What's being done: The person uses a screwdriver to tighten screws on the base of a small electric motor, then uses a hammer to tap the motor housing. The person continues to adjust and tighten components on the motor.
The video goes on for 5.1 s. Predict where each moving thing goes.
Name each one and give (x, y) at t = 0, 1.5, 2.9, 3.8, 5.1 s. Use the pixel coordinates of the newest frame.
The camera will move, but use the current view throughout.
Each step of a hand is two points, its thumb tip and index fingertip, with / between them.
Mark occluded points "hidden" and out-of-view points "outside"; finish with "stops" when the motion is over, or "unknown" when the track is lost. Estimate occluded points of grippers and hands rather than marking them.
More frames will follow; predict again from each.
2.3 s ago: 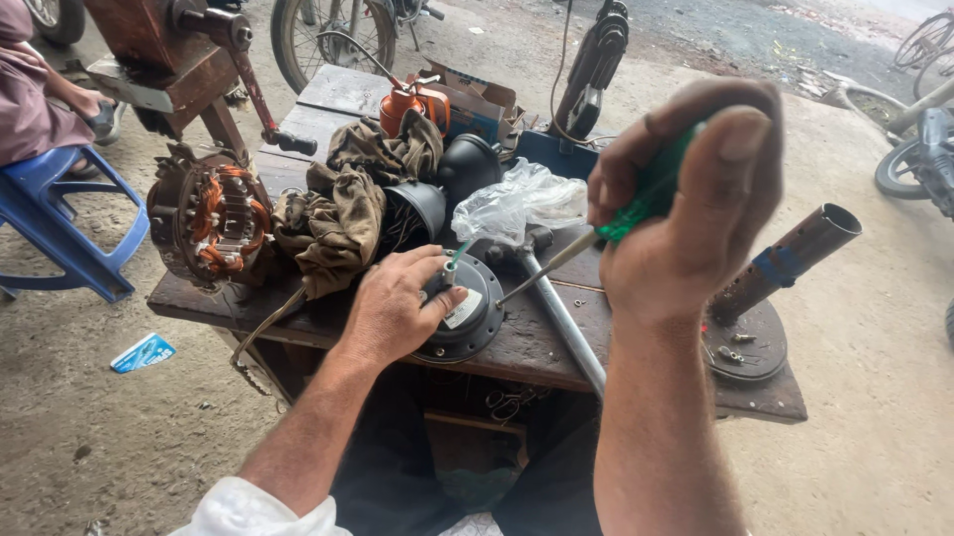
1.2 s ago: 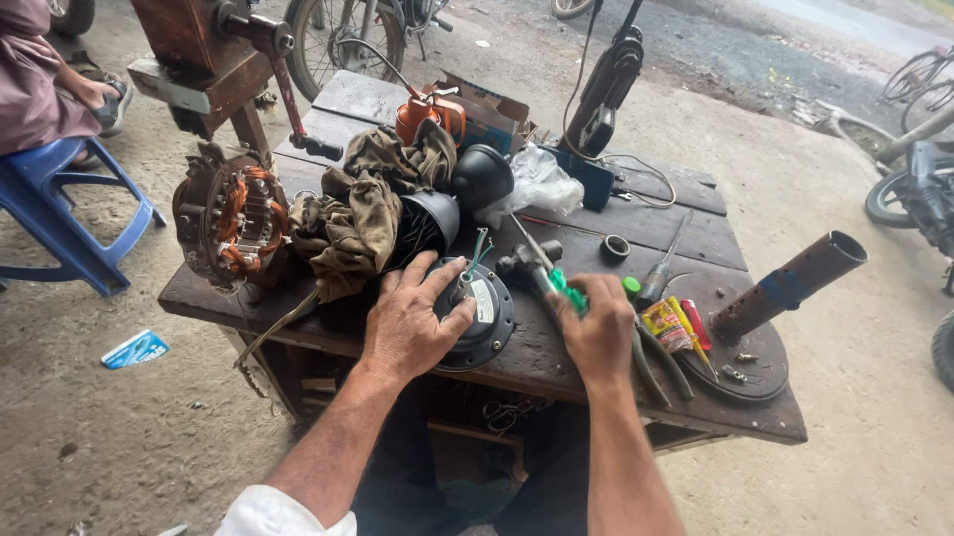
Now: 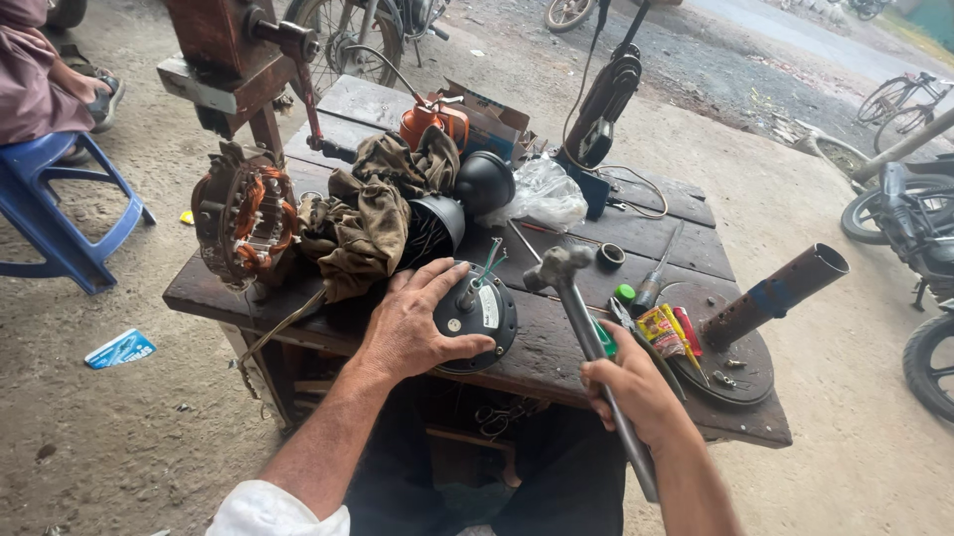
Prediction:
green-handled screwdriver: (590, 323) (590, 323) (590, 323) (570, 296) (706, 272)
metal-handled hammer: (592, 345) (602, 381) (594, 364) (591, 322) (591, 322)
round dark motor housing: (471, 317) (465, 311) (460, 309) (470, 297) (468, 304)
left hand: (490, 353)/(462, 270) (476, 354)/(458, 260) (452, 356)/(458, 262) (428, 437)/(408, 336) (486, 316)/(470, 247)
right hand: (585, 369)/(596, 324) (559, 374)/(554, 319) (577, 371)/(599, 330) (519, 345)/(545, 315) (858, 311)/(723, 286)

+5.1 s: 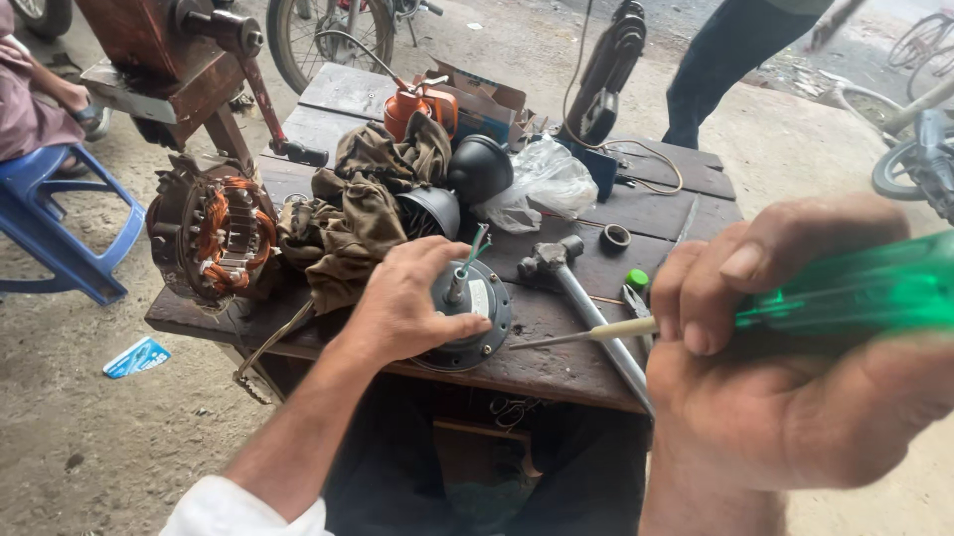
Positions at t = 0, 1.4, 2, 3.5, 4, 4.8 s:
green-handled screwdriver: (730, 317) (634, 286) (630, 302) (599, 307) (603, 315) (633, 358)
left hand: (483, 324)/(462, 249) (491, 286)/(482, 278) (492, 289)/(484, 279) (493, 293)/(486, 282) stops
right hand: (934, 342)/(750, 301) (790, 272)/(751, 185) (807, 287)/(756, 195) (693, 243)/(669, 227) (744, 157)/(643, 171) (730, 168)/(632, 229)

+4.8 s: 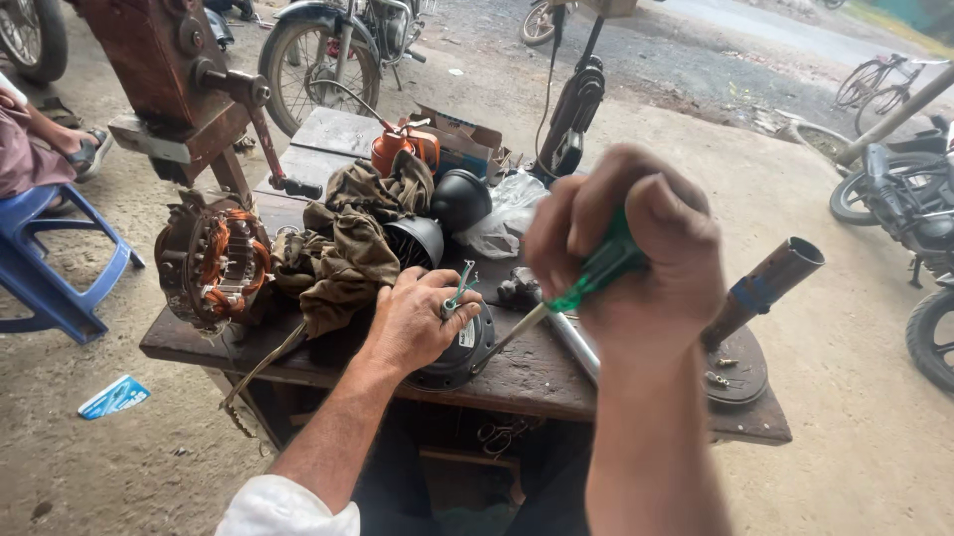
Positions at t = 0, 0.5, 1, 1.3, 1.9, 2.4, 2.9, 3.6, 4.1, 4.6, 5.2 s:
green-handled screwdriver: (566, 301) (601, 323) (569, 296) (594, 302) (589, 290) (587, 294) (621, 333) (624, 325) (590, 329) (571, 318) (557, 280)
left hand: (479, 314)/(475, 304) (478, 313)/(474, 305) (480, 312)/(472, 305) (478, 309)/(470, 305) (482, 310)/(471, 306) (482, 309)/(472, 304) (476, 309)/(456, 299) (465, 319)/(447, 288) (469, 322)/(456, 292) stops
right hand: (646, 179)/(582, 231) (712, 212)/(673, 233) (687, 180)/(625, 218) (708, 215)/(651, 216) (736, 212)/(662, 215) (723, 216)/(666, 266) (797, 248)/(697, 255) (802, 250)/(695, 258) (694, 249)/(633, 277) (683, 168)/(631, 190) (743, 428)/(722, 407)

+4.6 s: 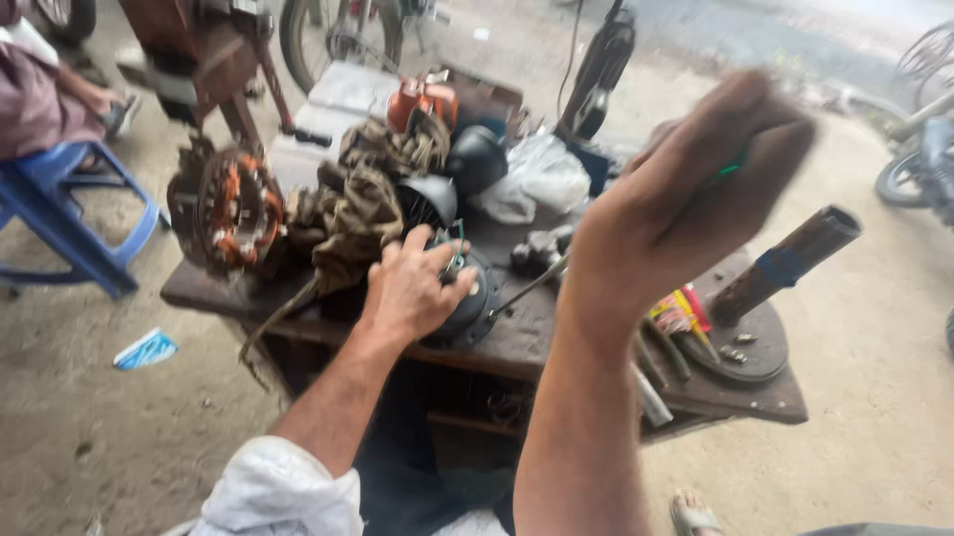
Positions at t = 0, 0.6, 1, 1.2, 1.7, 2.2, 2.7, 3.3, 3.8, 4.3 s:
green-handled screwdriver: (574, 255) (573, 242) (570, 223) (580, 218) (575, 221) (570, 226) (568, 213) (560, 201) (578, 233) (572, 219)
right hand: (705, 77)/(647, 114) (759, 398)/(739, 377) (667, 169)/(632, 182) (712, 125)/(650, 159) (681, 120)/(630, 165) (669, 120)/(628, 167) (632, 70)/(589, 131) (656, 26)/(603, 81) (700, 117)/(646, 119) (674, 111)/(609, 140)

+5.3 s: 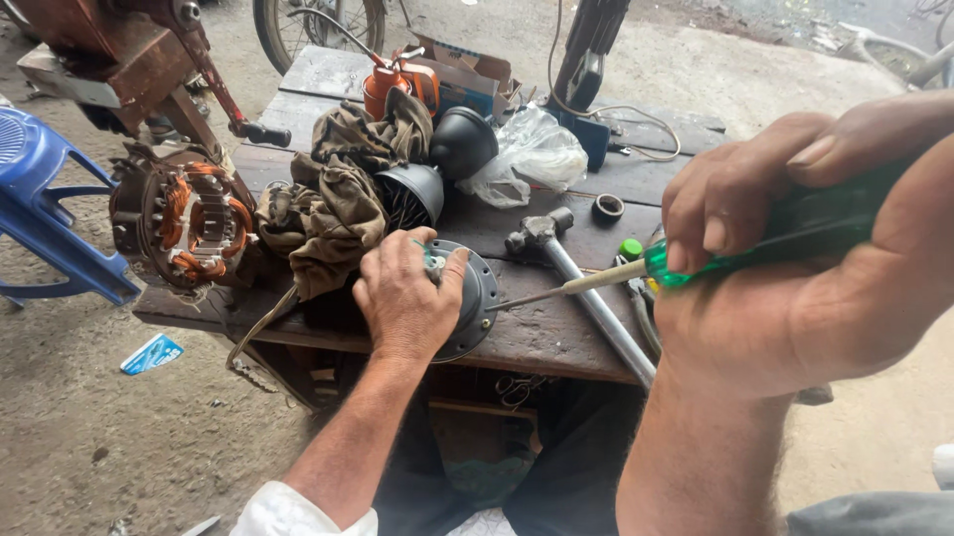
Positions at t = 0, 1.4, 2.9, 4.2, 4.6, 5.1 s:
green-handled screwdriver: (665, 264) (619, 219) (585, 199) (594, 189) (596, 182) (702, 247)
left hand: (467, 260)/(438, 240) (472, 289)/(462, 259) (466, 291)/(458, 262) (465, 284)/(456, 269) (466, 288)/(458, 271) (464, 279)/(454, 259)
right hand: outside/(778, 194) (868, 70)/(712, 138) outside/(618, 96) outside/(626, 82) (734, 5)/(638, 60) outside/(854, 163)

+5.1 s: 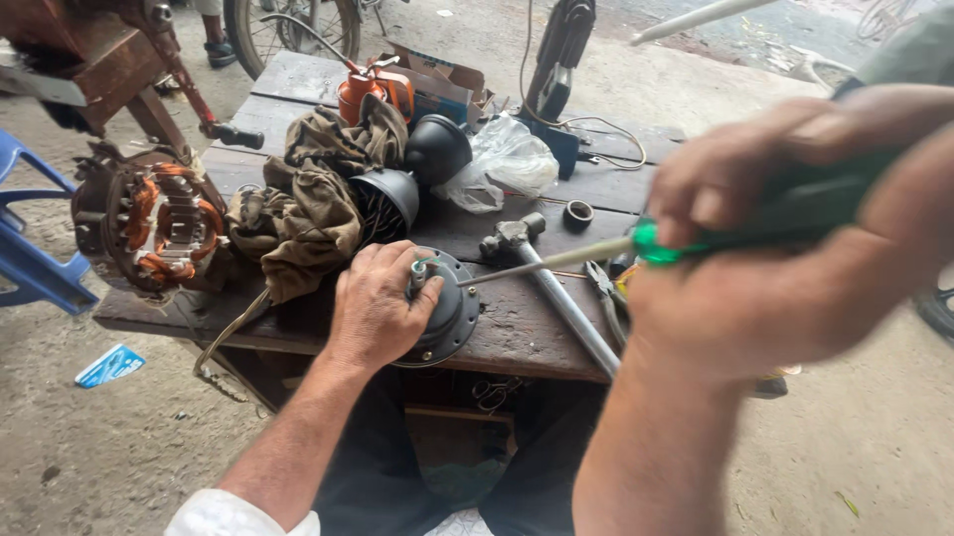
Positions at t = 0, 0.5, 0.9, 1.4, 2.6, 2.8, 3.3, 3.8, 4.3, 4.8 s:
green-handled screwdriver: (653, 241) (636, 256) (579, 216) (553, 176) (551, 149) (547, 177) (547, 168) (539, 214) (639, 255) (659, 258)
left hand: (437, 281)/(427, 262) (442, 293)/(409, 258) (441, 293)/(425, 266) (441, 294)/(432, 269) (442, 294)/(428, 279) (440, 295)/(427, 285) (438, 298)/(428, 287) (436, 293)/(423, 282) (437, 294)/(414, 282) (408, 288)/(419, 278)
right hand: outside/(781, 164) (919, 181)/(757, 185) (811, 122)/(673, 141) outside/(597, 69) outside/(589, 28) outside/(583, 79) outside/(562, 45) (664, 31)/(592, 72) (885, 178)/(743, 179) (865, 152)/(718, 180)

